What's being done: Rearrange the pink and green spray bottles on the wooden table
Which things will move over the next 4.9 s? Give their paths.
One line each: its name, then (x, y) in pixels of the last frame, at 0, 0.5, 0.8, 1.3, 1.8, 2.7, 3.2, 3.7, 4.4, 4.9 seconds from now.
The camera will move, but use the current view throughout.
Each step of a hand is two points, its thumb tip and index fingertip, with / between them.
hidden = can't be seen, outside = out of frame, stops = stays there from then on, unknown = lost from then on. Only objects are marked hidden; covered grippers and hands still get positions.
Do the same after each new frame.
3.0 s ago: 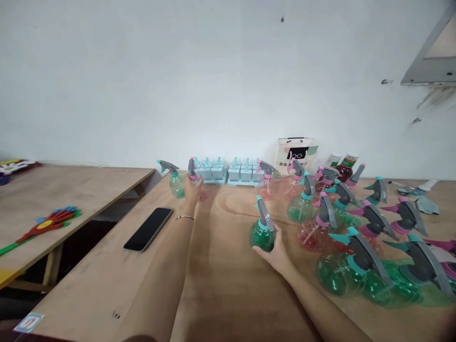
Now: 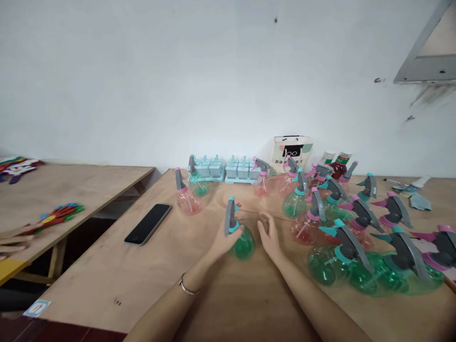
green spray bottle: (241, 240) (230, 254) (226, 273) (242, 277) (242, 272) (242, 268) (180, 237) (173, 221) stops
pink spray bottle: (264, 183) (264, 181) (263, 203) (272, 232) (271, 232) (272, 232) (271, 231) (270, 231) (265, 239) (267, 270)
left hand: (246, 224)/(238, 203) (232, 230)/(238, 215) (231, 243)/(249, 232) (240, 237)/(250, 235) (241, 240)/(252, 229) (241, 238)/(248, 231) (187, 216)/(179, 207) (177, 202)/(153, 196) (212, 223)/(211, 205) (236, 241)/(268, 216)
right hand: (260, 222)/(260, 213) (255, 184)/(275, 180) (252, 208)/(271, 198) (262, 242)/(278, 222) (263, 242)/(278, 222) (263, 242)/(278, 222) (262, 243)/(277, 222) (262, 243)/(277, 223) (267, 249)/(270, 226) (263, 243)/(240, 273)

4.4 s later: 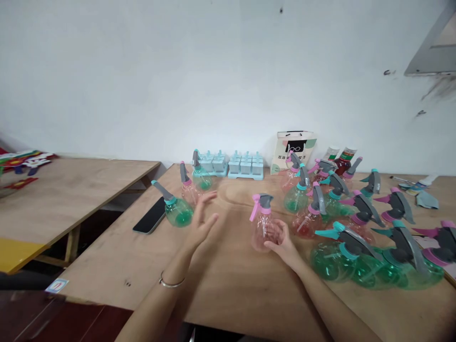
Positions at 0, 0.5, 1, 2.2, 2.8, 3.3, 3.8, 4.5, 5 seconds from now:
pink spray bottle: (265, 231) (266, 259) (242, 250) hidden (244, 254) (245, 250) (202, 242) (159, 234) (158, 232)
green spray bottle: (334, 258) (334, 258) (334, 258) (276, 223) stops
left hand: (214, 214)/(213, 197) (236, 229)/(268, 208) (236, 216)/(245, 211) unknown
right hand: (267, 240)/(271, 219) (264, 235)/(241, 262) (323, 284)/(346, 280) (268, 234)/(283, 214) (268, 234)/(283, 214) (268, 234)/(283, 214) (268, 234)/(283, 214) (268, 235)/(283, 214) (272, 235)/(287, 214)

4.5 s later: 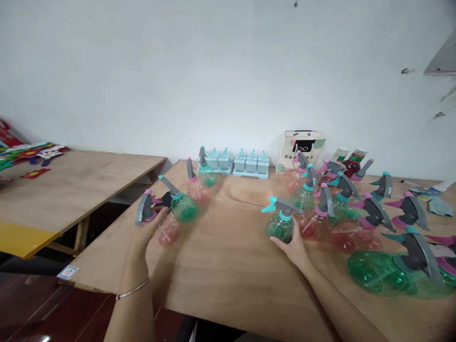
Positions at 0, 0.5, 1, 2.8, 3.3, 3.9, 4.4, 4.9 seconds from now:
green spray bottle: (281, 225) (281, 226) (263, 221) (262, 237) (244, 204) (231, 187) (227, 169) (230, 171)
pink spray bottle: (316, 223) (316, 223) (316, 223) (304, 224) (304, 224) (302, 224) (297, 227) (286, 230)
left hand: (169, 206)/(158, 196) (220, 224)/(202, 210) (272, 217)/(259, 195) (271, 207)/(270, 203) (248, 191)/(242, 178) (239, 193)/(222, 182) (236, 174)/(219, 169) (280, 222)/(266, 188)
right hand: (272, 234)/(288, 214) (276, 235)/(292, 214) (285, 242)/(281, 228) (297, 225)/(311, 215) (296, 225)/(311, 214) (294, 226)/(307, 214) (290, 229)/(301, 215) (282, 236)/(288, 215)

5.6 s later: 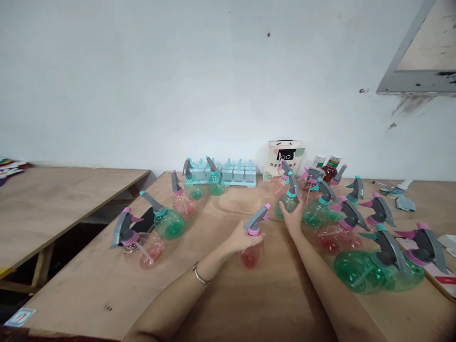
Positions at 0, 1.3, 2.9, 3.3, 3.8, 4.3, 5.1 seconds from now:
pink spray bottle: (251, 248) (252, 252) (211, 204) (207, 195) stops
green spray bottle: (289, 202) (280, 225) (280, 225) (278, 227) (273, 230) (257, 241) (247, 254)
left hand: (265, 235)/(267, 220) (259, 228)/(262, 216) (217, 193)/(204, 183) (216, 195)/(197, 192) (214, 198)/(195, 193) (269, 230)/(252, 204) (256, 237)/(256, 217)
right hand: (281, 202)/(296, 195) (274, 228)/(285, 217) (274, 228)/(283, 217) (272, 229)/(281, 218) (267, 234)/(274, 221) (266, 248)/(256, 232) (274, 190)/(291, 188)

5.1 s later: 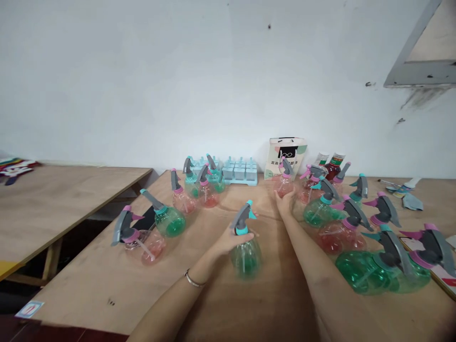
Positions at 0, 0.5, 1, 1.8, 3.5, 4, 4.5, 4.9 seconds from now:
green spray bottle: (245, 254) (246, 271) (248, 280) (253, 270) (200, 214) stops
pink spray bottle: (284, 184) (283, 210) (284, 225) (284, 224) (279, 227) (265, 239) (261, 241) (258, 249)
green spray bottle: (364, 271) (364, 271) (364, 271) (364, 271) (364, 271) (364, 271) (323, 255) (298, 245)
left hand: (255, 236)/(255, 216) (245, 229)/(261, 230) (254, 240)/(261, 239) (253, 235)/(256, 230) (249, 230)/(227, 204) (274, 240)/(259, 208) (270, 232)/(262, 209) (264, 216)/(269, 208)
right hand: (275, 189)/(292, 187) (274, 217)/(290, 209) (277, 234)/(291, 221) (276, 235)/(290, 221) (272, 238)/(285, 221) (296, 269)/(302, 252) unknown

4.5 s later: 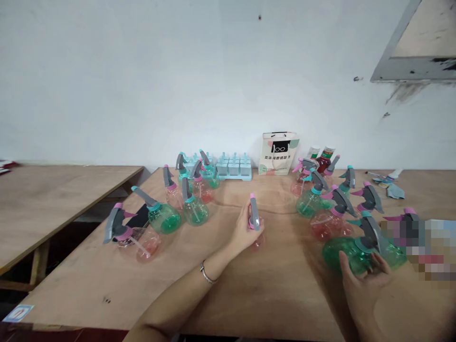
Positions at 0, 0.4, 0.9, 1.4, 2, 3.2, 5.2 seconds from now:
pink spray bottle: (256, 231) (252, 237) (251, 246) (252, 242) (249, 249) (178, 237) (180, 232)
green spray bottle: (314, 242) (292, 234) (283, 218) (283, 218) (284, 217) (283, 218) (254, 244)
pink spray bottle: (330, 223) (330, 223) (330, 223) (330, 223) (330, 223) (330, 223) (294, 227)
left hand: (265, 223)/(256, 201) (258, 207)/(263, 200) (260, 219)/(265, 217) (259, 215)/(261, 215) (261, 231)/(270, 230) (186, 215)/(156, 207) (261, 212)/(265, 201)

